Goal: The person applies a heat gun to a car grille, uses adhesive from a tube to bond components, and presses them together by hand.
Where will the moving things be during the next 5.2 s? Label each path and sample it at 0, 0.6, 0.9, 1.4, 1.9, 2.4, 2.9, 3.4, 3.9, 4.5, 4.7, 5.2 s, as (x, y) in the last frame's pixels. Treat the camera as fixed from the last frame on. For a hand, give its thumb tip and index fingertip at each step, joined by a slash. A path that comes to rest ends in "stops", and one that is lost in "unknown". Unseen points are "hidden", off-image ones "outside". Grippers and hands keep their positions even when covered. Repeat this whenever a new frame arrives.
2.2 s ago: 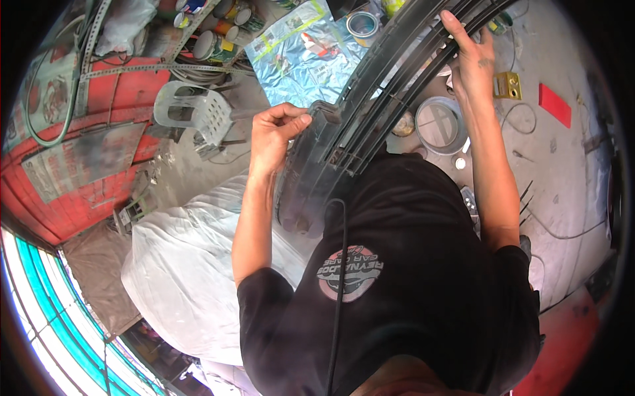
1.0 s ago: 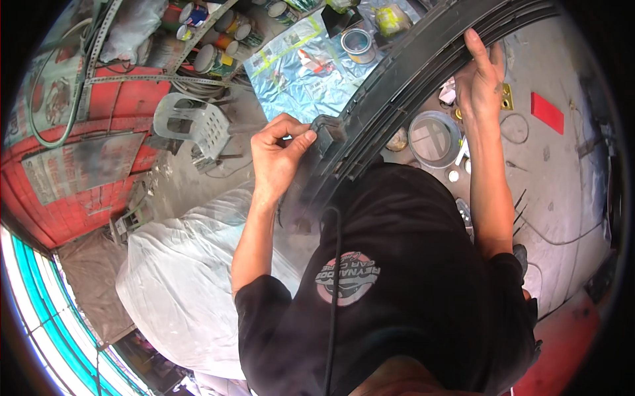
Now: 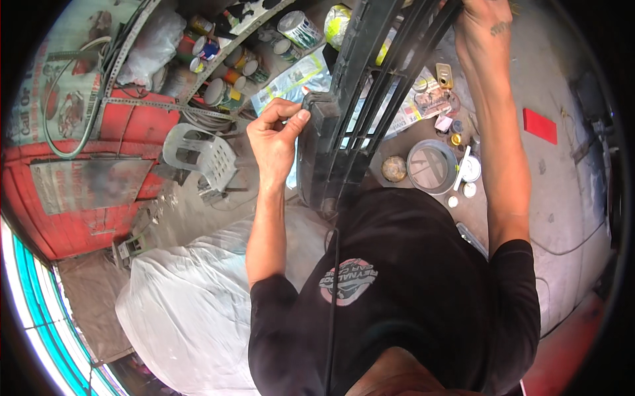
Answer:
black plastic car grille: (382, 61) (380, 56) (381, 52) (426, 41) (495, 41) (506, 86) (500, 66) (487, 51) (487, 57) (468, 70) (485, 31) (501, 36)
left hand: (308, 115)/(304, 110) (309, 102)/(303, 96) (312, 101)/(306, 96) (320, 98)/(314, 92) (354, 93)/(349, 91) (402, 90)/(398, 87) (409, 67)/(406, 66) (406, 57)/(403, 52) (404, 69)/(400, 70) (394, 83)/(391, 80) (398, 77)/(393, 77) (402, 75)/(398, 74)

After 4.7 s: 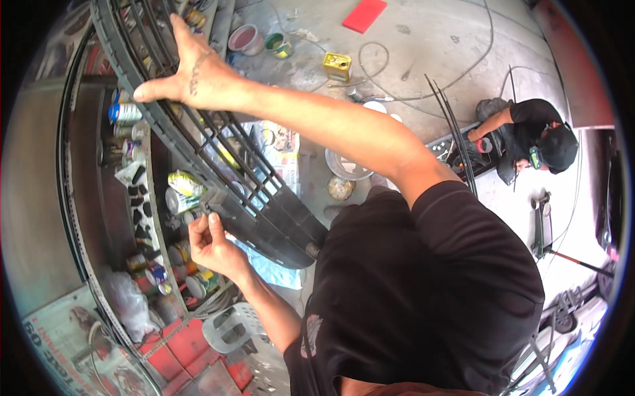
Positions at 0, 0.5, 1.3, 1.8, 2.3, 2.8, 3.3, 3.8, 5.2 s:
black plastic car grille: (184, 124) (192, 103) (220, 80) (219, 86) (230, 106) (228, 133) (228, 138) (232, 133) (241, 140)
left hand: (213, 214)/(211, 217) (215, 206)/(213, 209) (230, 189)/(227, 192) (229, 192)/(227, 194) (237, 197)/(232, 198) (235, 205)/(232, 206) (237, 204)/(233, 204) (235, 199)/(232, 201) (240, 200)/(235, 198)
right hand: (140, 104)/(186, 21) (153, 86)/(202, 10) (182, 58)/outside (184, 58)/(224, 0) (193, 58)/(230, 4) (179, 68)/(201, 10) (180, 70)/(199, 13) (192, 57)/(212, 8) (191, 59)/(212, 9)

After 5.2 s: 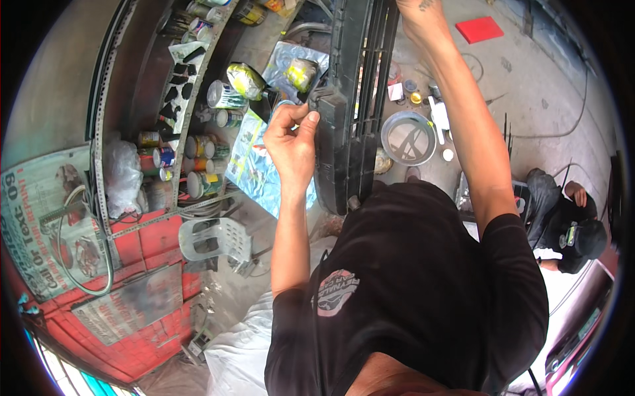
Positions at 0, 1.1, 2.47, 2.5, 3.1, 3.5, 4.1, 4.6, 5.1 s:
black plastic car grille: (362, 59) (360, 67) (354, 72) (354, 72) (357, 70) (350, 65) (338, 67) stops
left hand: (316, 115)/(311, 111) (311, 121)/(306, 121) (303, 116)/(300, 117) (303, 116)/(300, 116) (304, 122)/(302, 120) (294, 117)/(285, 108) (272, 105)/(270, 102) stops

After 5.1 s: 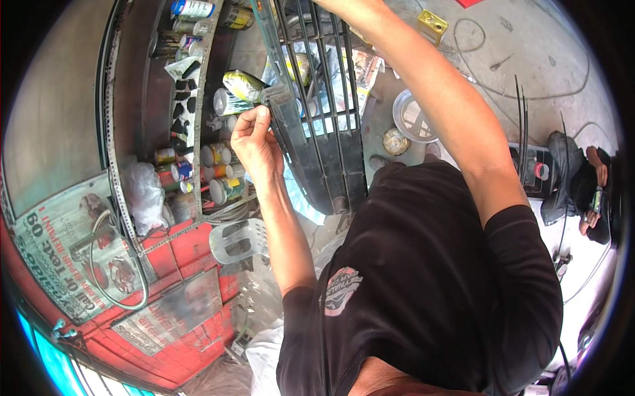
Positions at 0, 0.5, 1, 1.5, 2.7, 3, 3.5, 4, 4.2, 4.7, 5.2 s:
black plastic car grille: (310, 61) (309, 65) (308, 66) (310, 65) (304, 56) (305, 63) (299, 69) (303, 62) (309, 60) (314, 30) (310, 26)
left hand: (263, 109)/(260, 108) (262, 119)/(261, 114) (264, 119)/(260, 115) (268, 119)/(262, 115) (274, 118)/(272, 116) (277, 122)/(274, 121) (277, 126)/(273, 129) (286, 126)/(281, 130) (288, 124)/(284, 128) (275, 131)/(272, 139) (267, 147)/(259, 152)

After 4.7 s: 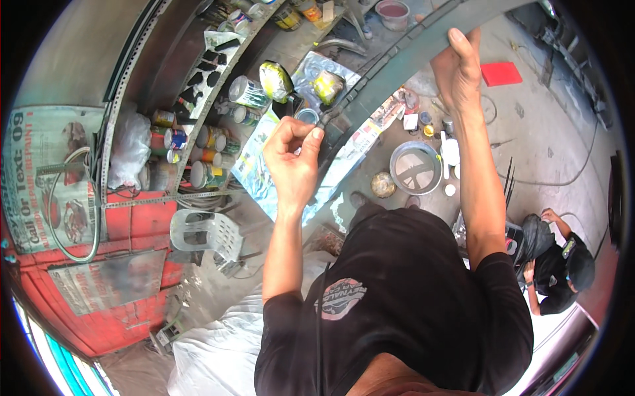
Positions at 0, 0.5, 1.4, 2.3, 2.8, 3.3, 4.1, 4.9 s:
black plastic car grille: (402, 64) (407, 61) (373, 60) (389, 19) (362, 54) (352, 59) (387, 13) (434, 13)
left hand: (320, 131)/(315, 137) (314, 141)/(309, 142) (310, 139)/(304, 138) (289, 123)/(282, 108) (327, 150)/(329, 138) (334, 159)/(342, 150) (289, 133)/(280, 123) (281, 135)/(274, 122)
right hand: (455, 31)/(458, 3) (477, 60)/(464, 19) (497, 65)/(471, 20) (486, 19)/outside (516, 49)/outside (524, 58)/outside (497, 29)/outside (493, 14)/outside

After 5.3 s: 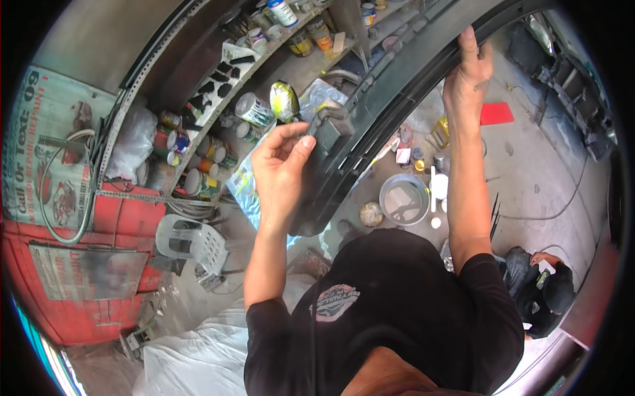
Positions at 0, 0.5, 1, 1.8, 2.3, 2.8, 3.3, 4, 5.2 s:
black plastic car grille: (402, 84) (385, 96) (378, 108) (375, 108) (374, 105) (373, 107) (373, 108) (372, 106) (366, 110)
left hand: (311, 139)/(307, 127) (306, 131)/(305, 123) (307, 131)/(307, 130) (304, 127)/(305, 123) (304, 126)/(306, 120) (304, 128)/(305, 127) (306, 128)/(304, 130) (297, 126)/(304, 124) (295, 136)/(300, 132)
right hand: (467, 28)/(461, 27) (444, 15)/(445, 15) (435, 13)/(439, 11) (427, 14)/(439, 4) (425, 11)/(434, 4) (425, 13)/(434, 4) (423, 11)/(431, 3) (422, 13)/(431, 2) (416, 13)/(427, 3)

